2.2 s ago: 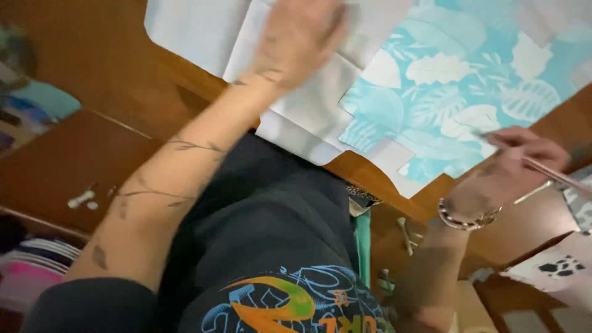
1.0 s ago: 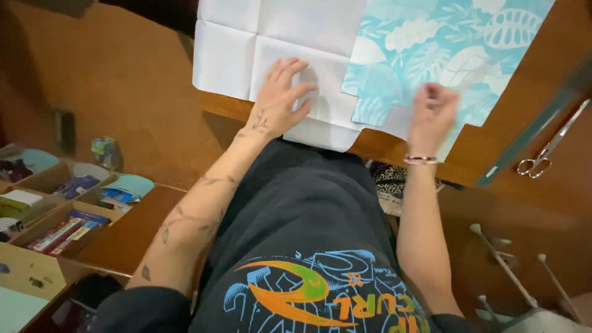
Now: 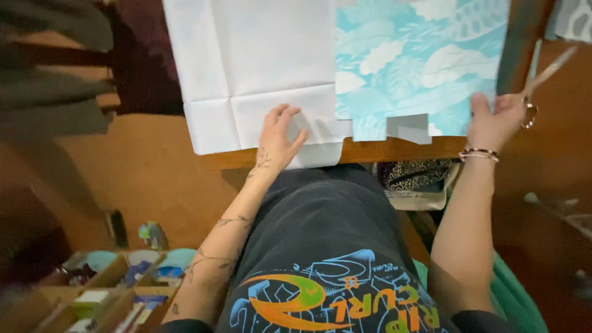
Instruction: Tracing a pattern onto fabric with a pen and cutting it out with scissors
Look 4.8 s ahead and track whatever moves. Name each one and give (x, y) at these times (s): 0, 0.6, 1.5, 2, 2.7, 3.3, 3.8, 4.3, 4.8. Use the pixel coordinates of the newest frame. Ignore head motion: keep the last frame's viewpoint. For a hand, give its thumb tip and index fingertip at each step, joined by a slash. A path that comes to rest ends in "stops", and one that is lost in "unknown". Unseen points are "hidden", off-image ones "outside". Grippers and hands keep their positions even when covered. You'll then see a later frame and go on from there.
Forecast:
turquoise leaf-print pattern piece: (416, 63) (420, 63) outside outside outside hidden hidden hidden hidden
pink pen: (544, 76) (511, 86) outside outside outside outside (572, 95) stops
metal scissors: (532, 83) (532, 83) (532, 83) (532, 83) (532, 83) (532, 83) (526, 103) (497, 123) (379, 183)
left hand: (308, 129)/(301, 111) (364, 83)/(345, 74) outside outside outside (350, 126)/(357, 108) (292, 152)/(295, 139) (275, 174)/(278, 162) (275, 184)/(280, 174)
right hand: (479, 96)/(498, 105) (468, 98)/(481, 106) outside outside outside (578, 89)/(588, 88) (517, 122)/(522, 121) (469, 134)/(486, 153) (373, 203)/(398, 212)

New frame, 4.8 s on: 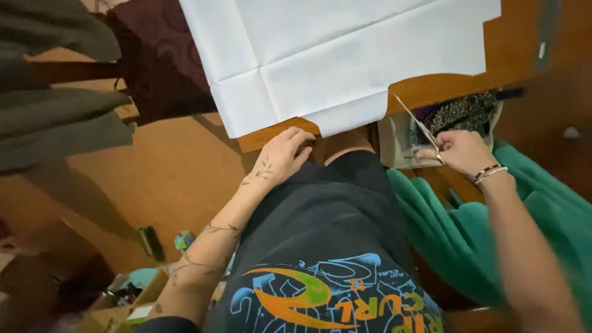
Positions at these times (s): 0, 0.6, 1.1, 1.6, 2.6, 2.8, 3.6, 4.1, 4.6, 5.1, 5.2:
metal scissors: (422, 128) (414, 94) (420, 83) (415, 90) (395, 96) (392, 104) (384, 118) (385, 118) (383, 115) stops
white fabric sheet: (333, 46) (333, 46) (364, 28) (365, 29) (370, 35) (362, 42) (350, 49) (348, 49) (346, 51) stops
left hand: (309, 148)/(312, 138) (340, 105)/(321, 73) (350, 117)/(326, 57) (348, 117)/(324, 57) (351, 102)/(323, 59) (346, 86)/(326, 61) (366, 80)/(358, 41) (365, 75)/(357, 40) stops
right hand: (418, 152)/(448, 157) (429, 114)/(442, 111) (433, 101)/(459, 86) (432, 107)/(450, 100) (402, 119)/(414, 122) (393, 125)/(403, 131) (383, 149)/(384, 154) (380, 150)/(385, 153) (374, 148)/(387, 154) stops

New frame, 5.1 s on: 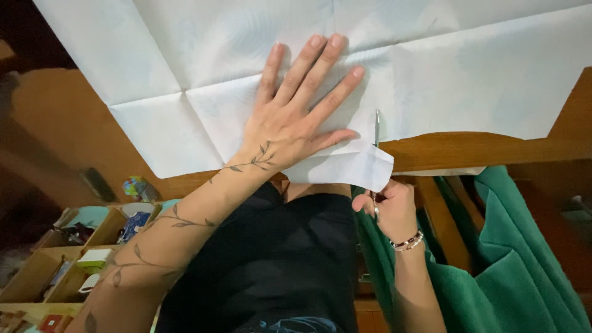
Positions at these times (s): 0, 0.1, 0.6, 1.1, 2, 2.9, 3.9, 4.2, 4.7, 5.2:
metal scissors: (376, 153) (377, 149) (378, 144) (378, 145) (379, 145) (379, 142) (376, 152) (374, 153) (376, 155) (399, 160)
white fabric sheet: (342, 56) (340, 58) (341, 61) (340, 63) (338, 67) (336, 71) (334, 75) (335, 78) (336, 78) (341, 72)
left hand: (365, 137)/(362, 67) (365, 138)/(363, 67) (366, 137)/(364, 67) (364, 139)/(363, 66) (369, 137)/(363, 67) (371, 134)/(362, 66) (361, 158)/(356, 85) (363, 158)/(356, 86) (362, 157)/(356, 85) (350, 160)/(357, 87)
right hand: (351, 197)/(364, 209) (352, 197)/(365, 208) (357, 194)/(357, 201) (360, 193)/(358, 201) (358, 195)/(362, 204) (360, 193)/(364, 201) (360, 210)/(378, 203) (356, 209)/(374, 204) (361, 207)/(387, 207) (401, 206)/(422, 209)

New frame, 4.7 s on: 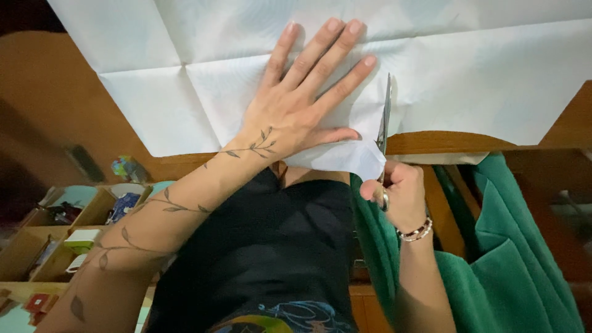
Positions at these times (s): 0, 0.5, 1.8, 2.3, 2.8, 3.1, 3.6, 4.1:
metal scissors: (384, 137) (408, 143) (452, 118) (445, 118) (446, 117) (462, 129) (379, 140) (349, 145)
white fabric sheet: (352, 48) (356, 41) (345, 53) (343, 54) (338, 58) (342, 56) (359, 31) (343, 58)
left hand: (372, 137)/(373, 56) (358, 141)/(375, 58) (345, 150)/(375, 62) (343, 151)/(374, 61) (341, 151)/(373, 60) (344, 150)/(377, 57) (335, 133)/(375, 53) (308, 119)/(389, 49)
right hand: (366, 191)/(392, 193) (406, 192)/(429, 195) (476, 162)/(527, 109) (471, 162)/(517, 111) (473, 158)/(518, 109) (473, 172)/(523, 136) (381, 195)/(396, 196) (339, 194)/(340, 196)

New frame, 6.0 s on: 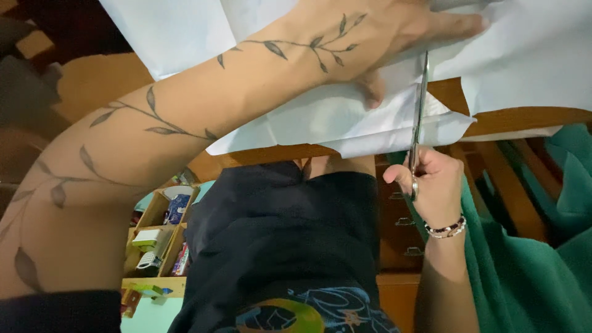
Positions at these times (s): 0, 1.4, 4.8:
metal scissors: (418, 125) (419, 90) (424, 35)
white fabric sheet: (398, 60) outside hidden
left hand: (371, 107)/(477, 15) (404, 84)/(399, 2) unknown
right hand: (380, 169)/(411, 183) (398, 153)/(405, 165) (397, 100)/(410, 135)

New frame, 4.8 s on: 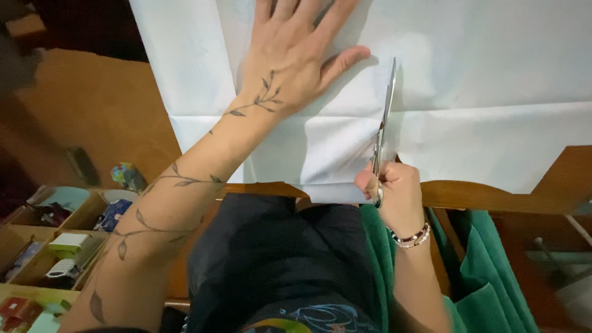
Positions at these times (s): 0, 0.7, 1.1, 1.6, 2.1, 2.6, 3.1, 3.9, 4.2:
metal scissors: (383, 130) (384, 131) (388, 117) (390, 109) (391, 109) (396, 89) (396, 89) (400, 62) (402, 64)
white fabric sheet: hidden (376, 90) (378, 89) (376, 91) (375, 90) (373, 91) (373, 89) (375, 82) (373, 77)
right hand: (359, 169)/(364, 195) (358, 169)/(353, 182) (367, 171)/(368, 187) (366, 150)/(366, 177) (370, 159)/(364, 175) (369, 132)/(383, 163) (366, 129)/(362, 151) (373, 105)/(388, 144) (374, 104)/(383, 140)

